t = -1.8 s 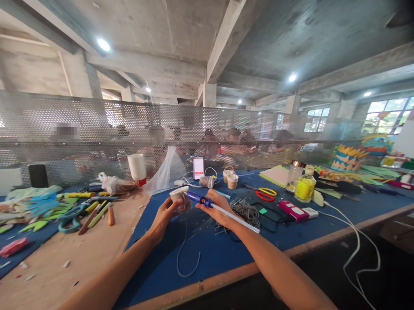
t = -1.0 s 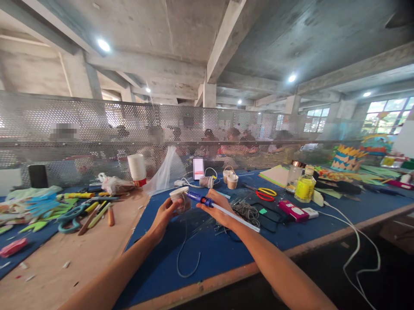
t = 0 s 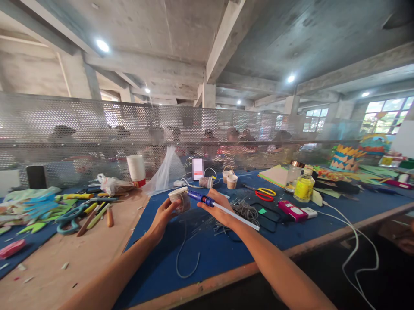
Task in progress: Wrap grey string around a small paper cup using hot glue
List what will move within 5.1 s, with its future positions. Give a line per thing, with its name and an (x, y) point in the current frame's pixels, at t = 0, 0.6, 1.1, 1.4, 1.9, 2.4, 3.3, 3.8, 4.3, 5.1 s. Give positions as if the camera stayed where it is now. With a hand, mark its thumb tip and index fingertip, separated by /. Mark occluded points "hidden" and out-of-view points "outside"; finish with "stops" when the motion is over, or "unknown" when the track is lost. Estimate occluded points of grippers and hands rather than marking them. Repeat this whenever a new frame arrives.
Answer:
blue hot glue gun: (201, 199) (202, 198) (203, 198) (203, 198) (204, 197) (211, 191) (223, 196) (226, 199) stops
right hand: (198, 204)/(207, 207) (199, 203)/(208, 206) (199, 203)/(207, 206) (199, 203)/(207, 206) (200, 201)/(208, 205) (212, 196)/(213, 194) (227, 202)/(229, 195) (192, 202)/(197, 201) (185, 208)/(188, 206) (191, 200)/(192, 201)

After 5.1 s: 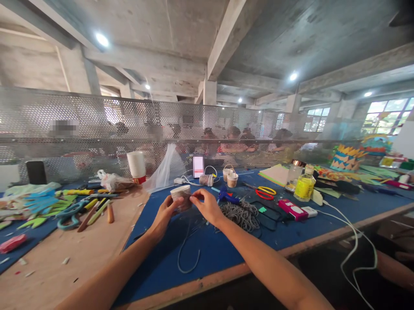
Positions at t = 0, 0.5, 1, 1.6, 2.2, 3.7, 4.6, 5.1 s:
left hand: (183, 197)/(184, 193) (185, 199)/(186, 195) (185, 199)/(186, 195) (186, 200)/(187, 197) (186, 200)/(189, 197) stops

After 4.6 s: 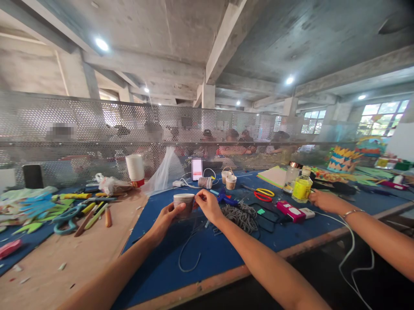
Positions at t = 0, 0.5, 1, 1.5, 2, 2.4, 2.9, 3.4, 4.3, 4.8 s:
right hand: (195, 197)/(196, 200) (195, 196)/(196, 200) (195, 196)/(196, 200) (194, 193)/(195, 199) (183, 207)/(189, 201) (183, 208)/(189, 199) (181, 210)/(191, 198) (182, 211)/(190, 199) (207, 194)/(207, 193) (226, 201)/(228, 196)

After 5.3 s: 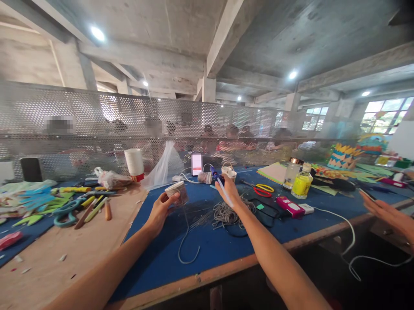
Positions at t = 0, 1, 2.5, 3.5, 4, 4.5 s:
blue hot glue gun: (216, 177) (199, 196) stops
right hand: (217, 182)/(218, 178) (195, 200)/(199, 201) (194, 203)/(200, 199) stops

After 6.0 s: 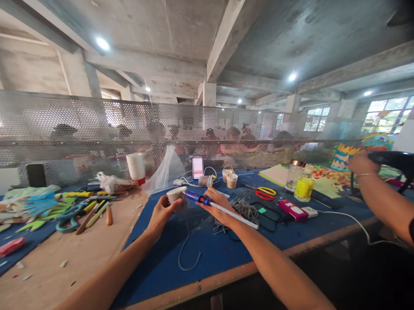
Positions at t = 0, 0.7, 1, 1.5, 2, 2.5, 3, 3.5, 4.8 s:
blue hot glue gun: (199, 199) (200, 198) (200, 198) (201, 198) (202, 198) (203, 197) (218, 185) (222, 196) (225, 197)
right hand: (196, 204)/(203, 202) (198, 201)/(204, 201) (198, 201)/(204, 202) (199, 201)/(205, 201) (199, 200)/(206, 201) (199, 200)/(206, 201) (219, 190)/(220, 185) (226, 200)/(228, 193) (186, 204)/(186, 203)

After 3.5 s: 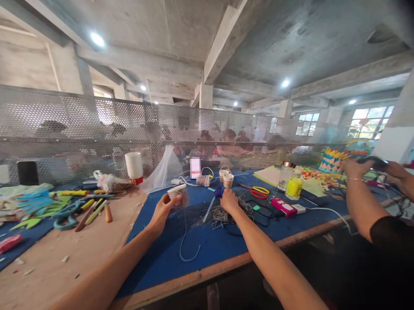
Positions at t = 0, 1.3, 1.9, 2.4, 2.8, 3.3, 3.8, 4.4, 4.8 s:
right hand: (223, 198)/(225, 192) (186, 201)/(186, 200) (190, 192)/(192, 195) (193, 189)/(194, 192) stops

